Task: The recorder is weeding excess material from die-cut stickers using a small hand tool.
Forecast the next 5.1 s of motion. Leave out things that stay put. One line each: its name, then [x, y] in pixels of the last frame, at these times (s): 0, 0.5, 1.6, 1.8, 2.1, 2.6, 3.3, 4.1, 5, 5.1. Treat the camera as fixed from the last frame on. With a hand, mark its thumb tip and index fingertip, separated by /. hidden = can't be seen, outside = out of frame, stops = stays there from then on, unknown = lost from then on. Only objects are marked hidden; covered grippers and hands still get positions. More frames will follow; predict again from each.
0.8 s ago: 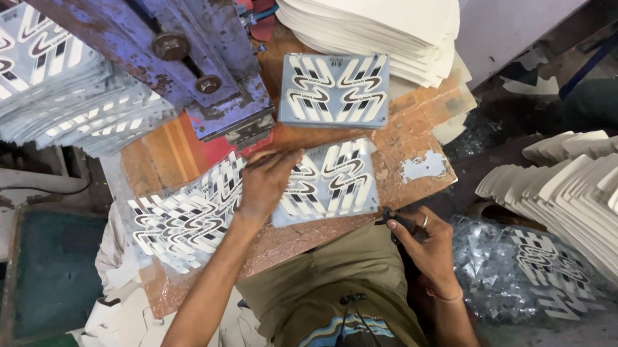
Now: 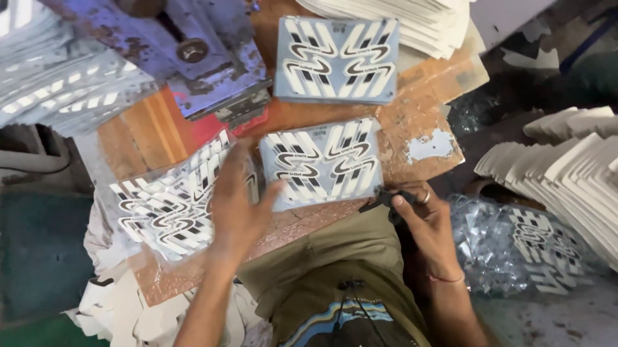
small black hand tool: [394, 199] [380, 180] [427, 172] [393, 166] [365, 124] [438, 187] [366, 130] [396, 163] [444, 217] [456, 208]
stack of blue-backed sticker sheets: [323, 166] [336, 162] [350, 156] stops
clear sheet with white and black stripes: [323, 164] [336, 160] [352, 153] [352, 153] [341, 161] [262, 180] [201, 190] [201, 190] [201, 190] hidden
clear sheet with white and black stripes: hidden hidden hidden hidden hidden [348, 152] [348, 152] [348, 152] [323, 183] [240, 201]
left hand: [283, 182]/[239, 142] [316, 168]/[270, 129] [343, 139]/[330, 113] [340, 137]/[332, 113] [338, 141]/[335, 123] [232, 180]/[246, 159] [338, 146]/[334, 123] [342, 146]/[320, 103] [289, 176]/[294, 163] [214, 182]/[220, 168]
right hand: [395, 201]/[391, 195] [377, 179]/[380, 175] [415, 169]/[422, 155] [387, 168]/[390, 152] [361, 133]/[366, 122] [427, 195]/[429, 183] [358, 140]/[365, 132] [385, 162]/[393, 155] [430, 218]/[434, 206] [442, 210]/[446, 199]

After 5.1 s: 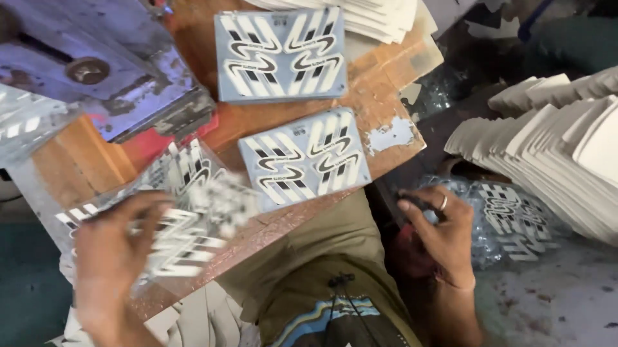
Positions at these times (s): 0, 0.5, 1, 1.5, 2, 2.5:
small black hand tool: [415, 200] [346, 212] [350, 210] [403, 193] [403, 192] [422, 186]
clear sheet with white and black stripes: [196, 224] [154, 214] [154, 214] [154, 214] [154, 214] hidden
clear sheet with white and black stripes: [305, 158] [305, 158] [306, 160] [313, 155] [313, 152] [179, 217]
left hand: [164, 208]/[169, 192] [297, 147]/[285, 124] [293, 139]/[285, 129] [286, 130]/[292, 118] [301, 128]/[296, 120] [156, 194]/[151, 183]
right hand: [403, 204]/[406, 193] [333, 215]/[329, 204] [330, 220]/[327, 208] [390, 196]/[394, 186] [392, 192]/[395, 182] [407, 187]/[411, 176]

